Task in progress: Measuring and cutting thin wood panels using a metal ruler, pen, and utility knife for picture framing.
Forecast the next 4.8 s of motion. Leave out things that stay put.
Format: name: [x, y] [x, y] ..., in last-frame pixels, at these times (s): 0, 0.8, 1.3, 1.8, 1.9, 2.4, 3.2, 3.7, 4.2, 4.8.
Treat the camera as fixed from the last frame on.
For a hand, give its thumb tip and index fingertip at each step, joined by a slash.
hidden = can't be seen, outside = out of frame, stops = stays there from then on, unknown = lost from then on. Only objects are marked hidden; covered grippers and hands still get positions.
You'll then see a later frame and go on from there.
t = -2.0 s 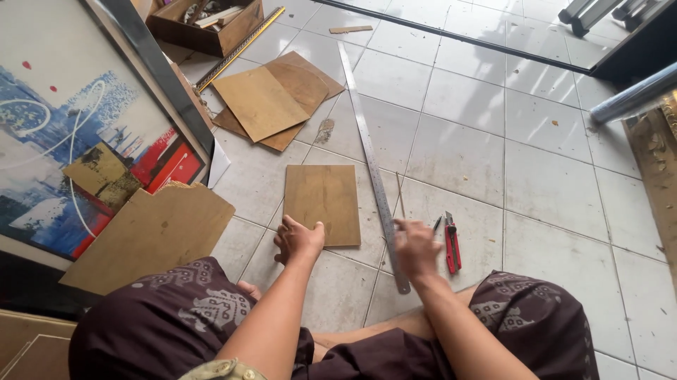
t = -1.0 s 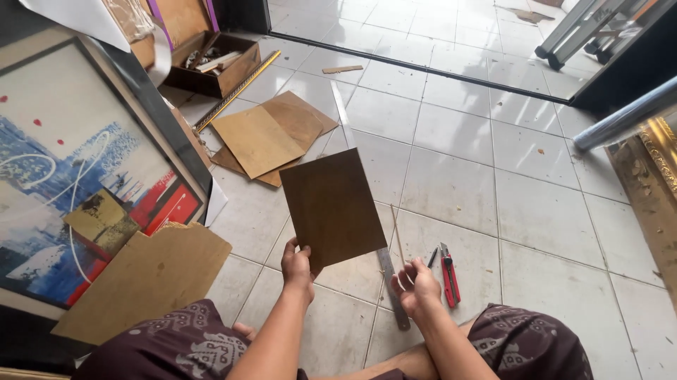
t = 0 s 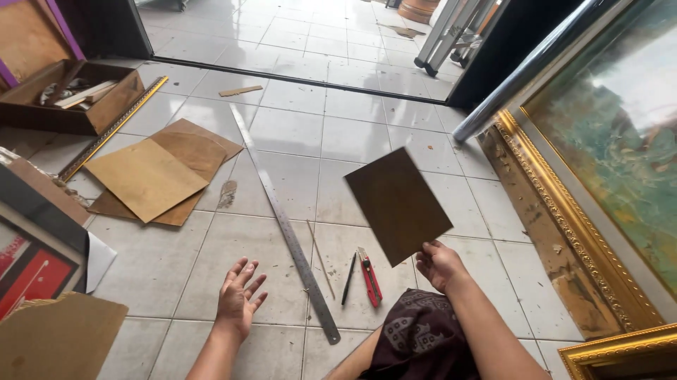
small rectangular wood panel: [399, 206] [317, 260] [246, 251] [32, 361] [18, 368] outside outside stops
wood panel with a ragged edge: [145, 178] [145, 178] [145, 178] [145, 178] [145, 178] [145, 178] [145, 178] [142, 179] [149, 178] [223, 192]
left hand: [251, 266]/[247, 258] [293, 291]/[286, 276] [208, 276]/[198, 260] outside outside outside [82, 233]/[118, 229] [80, 222]/[104, 229] [81, 221]/[106, 228] [196, 246]/[188, 239]
right hand: [424, 245]/[424, 241] [369, 242]/[362, 242] [293, 226]/[292, 221] [110, 291]/[106, 292] [97, 292]/[91, 293] [46, 308]/[49, 295] [241, 196]/[235, 212] [148, 219]/[164, 191] [163, 220]/[168, 211] [241, 256]/[236, 275]

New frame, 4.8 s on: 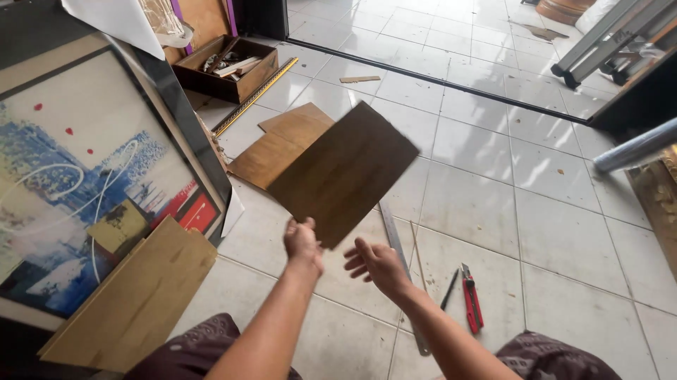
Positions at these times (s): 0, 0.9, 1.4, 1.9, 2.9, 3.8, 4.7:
wood panel with a ragged edge: [344, 173] [352, 268] [348, 240] stops
long metal ruler: [394, 237] [448, 183] [429, 219] [463, 247] [468, 258] [471, 262] [470, 266]
black pen: [450, 290] [450, 290] [450, 290] [450, 290] [450, 290] [443, 238] [426, 245]
red utility knife: [471, 300] [471, 300] [471, 300] [471, 300] [471, 300] [471, 300] [454, 306]
left hand: [312, 218]/[305, 210] [292, 265]/[289, 252] [310, 207]/[300, 201] [352, 221]/[371, 218] [375, 284]/[362, 280] [291, 262]/[275, 260] [304, 254]/[282, 258]
right hand: [356, 239]/[345, 255] [483, 216]/[477, 217] [557, 254]/[560, 283] [452, 238]/[465, 256] [444, 248]/[451, 258] [440, 255]/[429, 248] [423, 270]/[415, 259]

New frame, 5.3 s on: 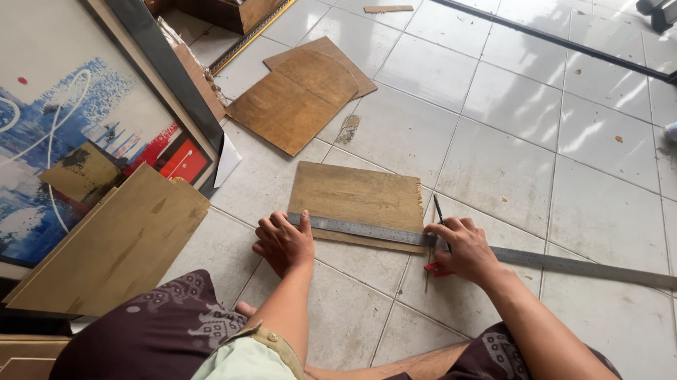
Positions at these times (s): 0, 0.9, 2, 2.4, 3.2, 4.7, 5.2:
long metal ruler: [489, 254] [488, 245] [484, 239] [486, 239] [490, 240] [470, 237] [473, 237]
black pen: [439, 214] [434, 213] [429, 209] [432, 208] [451, 199] [418, 205] [417, 205]
right hand: [437, 253]/[427, 230] [437, 241]/[424, 226] [434, 236]/[423, 221] [433, 237]/[425, 223] [437, 234]/[437, 197] [396, 209]/[394, 213] [395, 210]/[393, 215]

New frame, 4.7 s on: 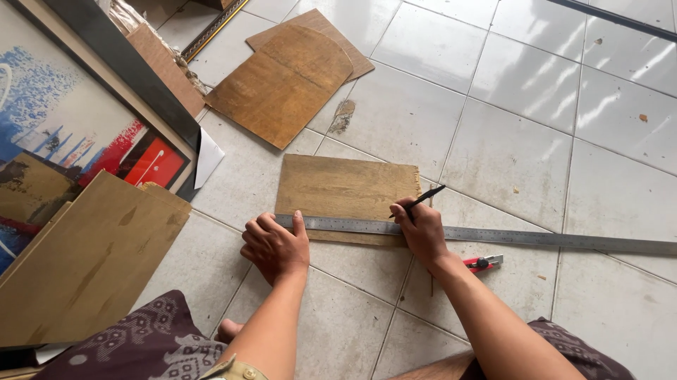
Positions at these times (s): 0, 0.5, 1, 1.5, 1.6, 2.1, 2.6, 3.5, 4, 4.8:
wood panel with a ragged edge: [347, 199] [347, 199] [347, 199] [347, 199] [347, 199] [347, 199] [347, 199] [347, 197] [330, 227] [327, 240]
long metal ruler: [476, 235] [479, 236] [481, 236] [479, 236] [478, 235] [478, 235] [483, 238] [478, 208] [466, 215] [449, 225]
black pen: [419, 201] [417, 200] [415, 200] [414, 198] [414, 199] [414, 201] [457, 195] [467, 222] [457, 232] [443, 239]
left hand: [297, 216]/[272, 221] [298, 217]/[273, 221] [298, 216]/[273, 221] [298, 217]/[273, 221] [298, 217]/[273, 221] [298, 217]/[273, 222] [298, 218]/[273, 222] [361, 216]/[343, 199] [335, 234]/[316, 211] [291, 189]/[262, 187]
right hand: [395, 205]/[393, 209] [393, 206]/[392, 211] [392, 207]/[391, 212] [393, 206]/[391, 210] [393, 206]/[391, 209] [392, 207]/[391, 210] [429, 184]/[419, 185] [446, 204]/[445, 197] [436, 219]/[435, 200] [424, 226]/[422, 207]

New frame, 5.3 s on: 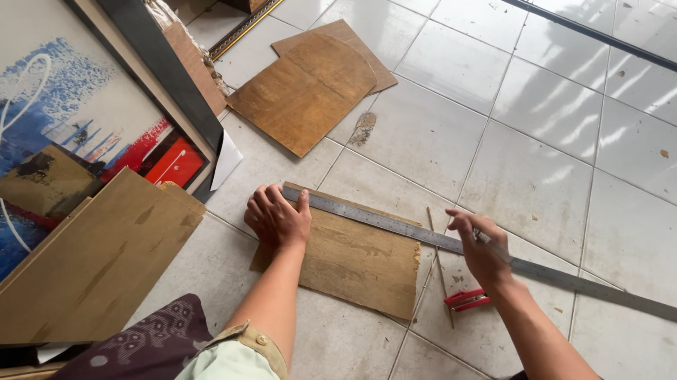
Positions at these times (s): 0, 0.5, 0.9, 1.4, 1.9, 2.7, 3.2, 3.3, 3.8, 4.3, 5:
wood panel with a ragged edge: [341, 251] [341, 251] [341, 251] [341, 251] [341, 251] [345, 244] [355, 240] stops
long metal ruler: [465, 249] [469, 249] [469, 250] [469, 250] [491, 260] [495, 258] [496, 29] [503, 56] [422, 169] [414, 188] [395, 178]
black pen: [479, 235] [427, 201] [419, 198] [418, 198] [488, 216] [521, 268] [516, 86] [514, 42] [445, 245] [409, 292] [374, 299]
left hand: [304, 195]/[280, 192] [303, 196]/[280, 192] [302, 196]/[279, 191] [302, 195]/[279, 191] [308, 191]/[276, 191] [388, 273]/[381, 244] [534, 229]/[506, 203] [535, 209]/[514, 192] [415, 185]/[423, 184] [402, 205]/[401, 199] [374, 223]/[376, 211]
right hand: [456, 215]/[447, 224] [395, 193]/[391, 208] [392, 194]/[393, 211] [392, 194]/[395, 211] [470, 187]/[459, 193] [499, 266]/[503, 257] [502, 62]/[508, 58] [508, 23]/[513, 10] [440, 214]/[423, 207] [411, 265]/[412, 246] [373, 281]/[400, 249]

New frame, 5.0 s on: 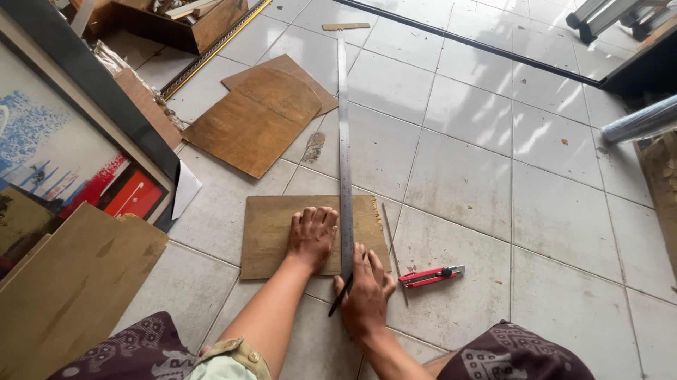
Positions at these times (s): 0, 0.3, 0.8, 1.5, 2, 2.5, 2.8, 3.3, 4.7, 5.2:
black pen: [341, 296] [351, 295] [348, 303] stops
left hand: [333, 228]/[334, 217] [348, 234]/[343, 208] [346, 235]/[340, 204] [345, 237]/[340, 203] [346, 235]/[339, 203] [344, 233]/[338, 201] [344, 233]/[338, 202] [346, 233]/[338, 202] [344, 246]/[340, 201] [344, 248]/[340, 201]
right hand: [337, 279]/[357, 246] [344, 298]/[350, 262] [346, 300]/[352, 268] [347, 303]/[354, 269] [346, 304]/[353, 270] [346, 303]/[355, 272] [346, 304]/[354, 272] [347, 304]/[351, 279] [343, 307]/[352, 292] [343, 309]/[352, 292]

